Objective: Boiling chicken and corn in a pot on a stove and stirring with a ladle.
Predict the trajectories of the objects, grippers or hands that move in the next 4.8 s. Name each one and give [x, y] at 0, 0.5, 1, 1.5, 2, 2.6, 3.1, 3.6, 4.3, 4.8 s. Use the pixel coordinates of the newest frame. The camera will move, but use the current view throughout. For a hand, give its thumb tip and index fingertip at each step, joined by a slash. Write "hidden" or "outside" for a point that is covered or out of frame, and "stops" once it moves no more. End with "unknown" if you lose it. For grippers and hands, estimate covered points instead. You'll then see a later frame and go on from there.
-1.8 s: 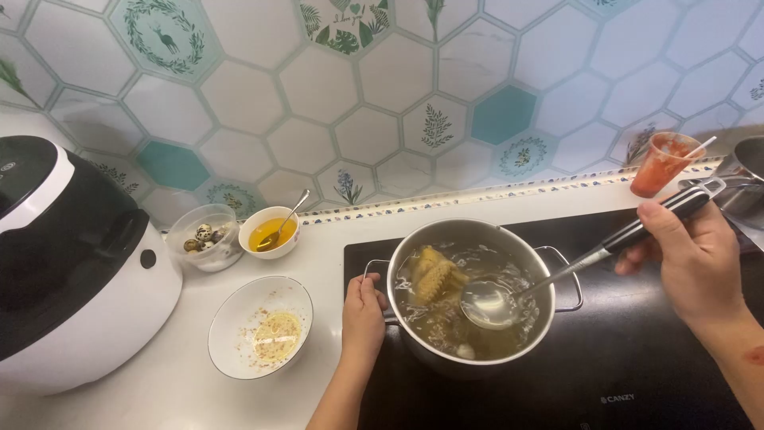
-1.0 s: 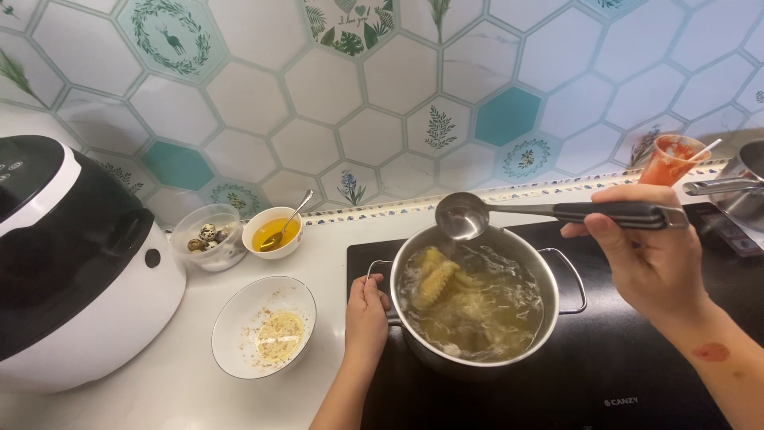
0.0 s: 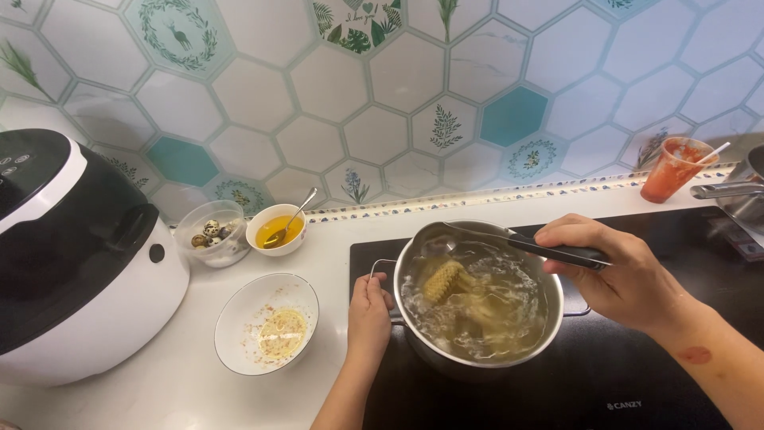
steel ladle with black handle: [511, 240] [533, 248] [562, 244] [575, 237] [556, 240] [547, 225] [579, 265] [573, 268] [556, 222] [583, 285]
right hand: [553, 266]/[545, 240] [575, 267]/[569, 238] [600, 231]/[606, 221] [611, 217]/[619, 209] [588, 233]/[599, 220] [595, 220]/[600, 206] [626, 274]/[628, 249] [633, 229]/[627, 234] [593, 245]/[609, 218] [638, 279]/[642, 258]

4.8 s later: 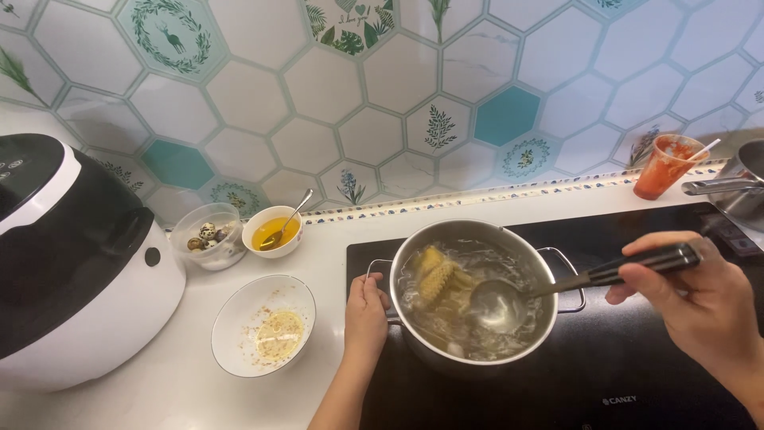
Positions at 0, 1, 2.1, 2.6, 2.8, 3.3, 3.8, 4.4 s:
steel ladle with black handle: [578, 281] [554, 215] [548, 236] [569, 240] [572, 282] [566, 268] [530, 218] [559, 289]
right hand: [632, 274]/[636, 253] [597, 236]/[603, 206] [600, 217]/[597, 206] [619, 258]/[625, 223] [621, 302]/[622, 267] [627, 233]/[622, 228] [574, 229]/[582, 204] [602, 297]/[605, 270]

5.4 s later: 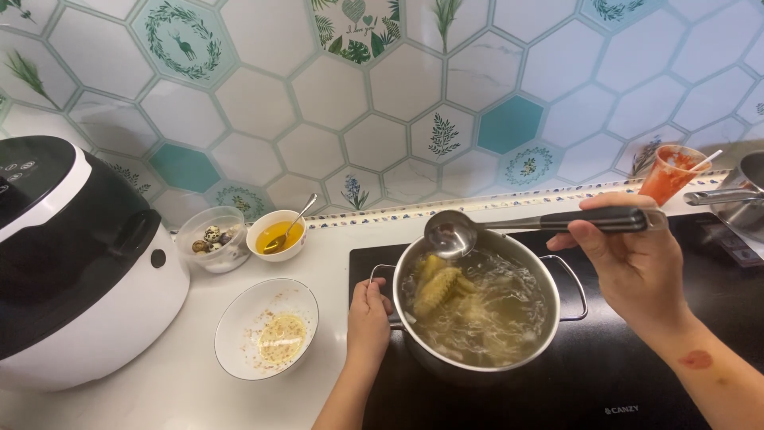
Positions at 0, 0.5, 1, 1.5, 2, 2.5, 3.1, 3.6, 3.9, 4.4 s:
steel ladle with black handle: [537, 222] [538, 258] [552, 273] [540, 261] [558, 268] [578, 285] [532, 343] [538, 315] [553, 283] [547, 273]
right hand: [580, 232]/[590, 208] [560, 288]/[563, 259] [560, 273]/[567, 251] [557, 293]/[563, 267] [584, 259]/[592, 240] [622, 299]/[628, 267] [579, 385]/[566, 354] [580, 313]/[569, 295] [600, 242]/[592, 252] [598, 259]/[580, 245]

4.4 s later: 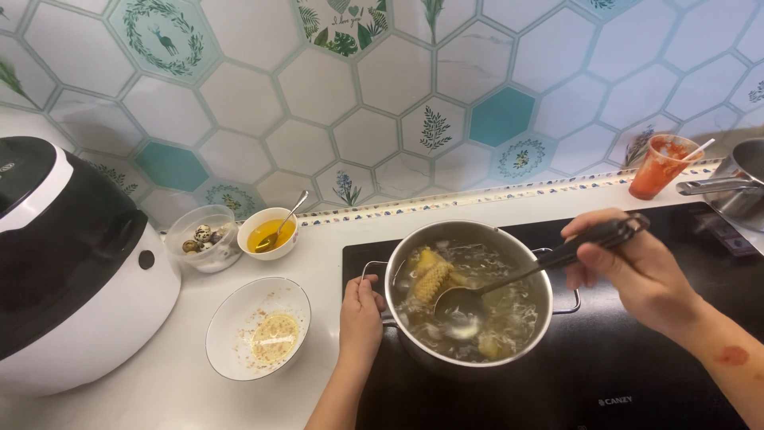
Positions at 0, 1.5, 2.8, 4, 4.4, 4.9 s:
steel ladle with black handle: [537, 266] [547, 242] [529, 311] [556, 223] [559, 225] [553, 245]
right hand: [588, 251]/[570, 238] [587, 256]/[591, 226] [577, 336]/[560, 309] [614, 179]/[605, 182] [604, 195]/[603, 191] [591, 278]/[587, 246]

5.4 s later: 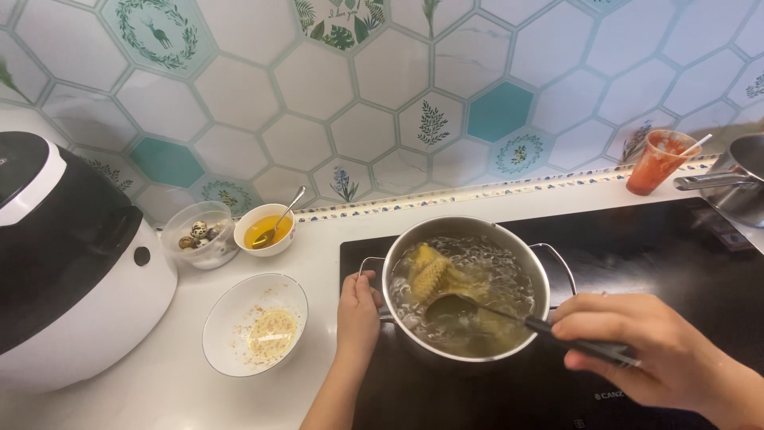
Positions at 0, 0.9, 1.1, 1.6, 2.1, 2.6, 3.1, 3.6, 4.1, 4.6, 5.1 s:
steel ladle with black handle: [525, 321] [554, 264] [550, 232] [535, 213] [541, 294] [554, 254] [537, 220] [560, 284] [570, 291] [546, 228] [553, 231]
right hand: [568, 365]/[561, 329] [612, 218]/[601, 222] [607, 186]/[598, 193] [578, 229]/[581, 203] [577, 276]/[575, 261] [609, 199]/[590, 215] [584, 219]/[573, 206] [623, 295]/[609, 273] [626, 247]/[608, 256] [602, 196]/[590, 195] [599, 257]/[597, 234]

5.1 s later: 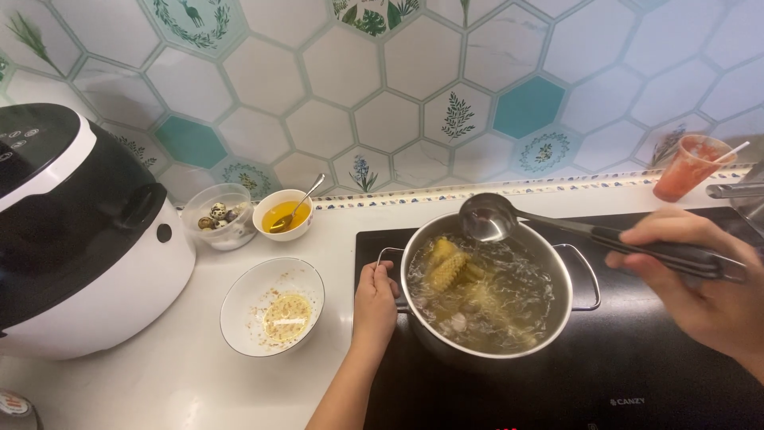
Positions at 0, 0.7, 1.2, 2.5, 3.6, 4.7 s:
steel ladle with black handle: [585, 229] [568, 317] [601, 263] [545, 278] [587, 253] [602, 243]
right hand: [632, 259]/[632, 234] [622, 328]/[617, 305] [675, 231]/[653, 232] [561, 317]/[554, 297] [625, 289]/[624, 261] [666, 244]/[657, 226]

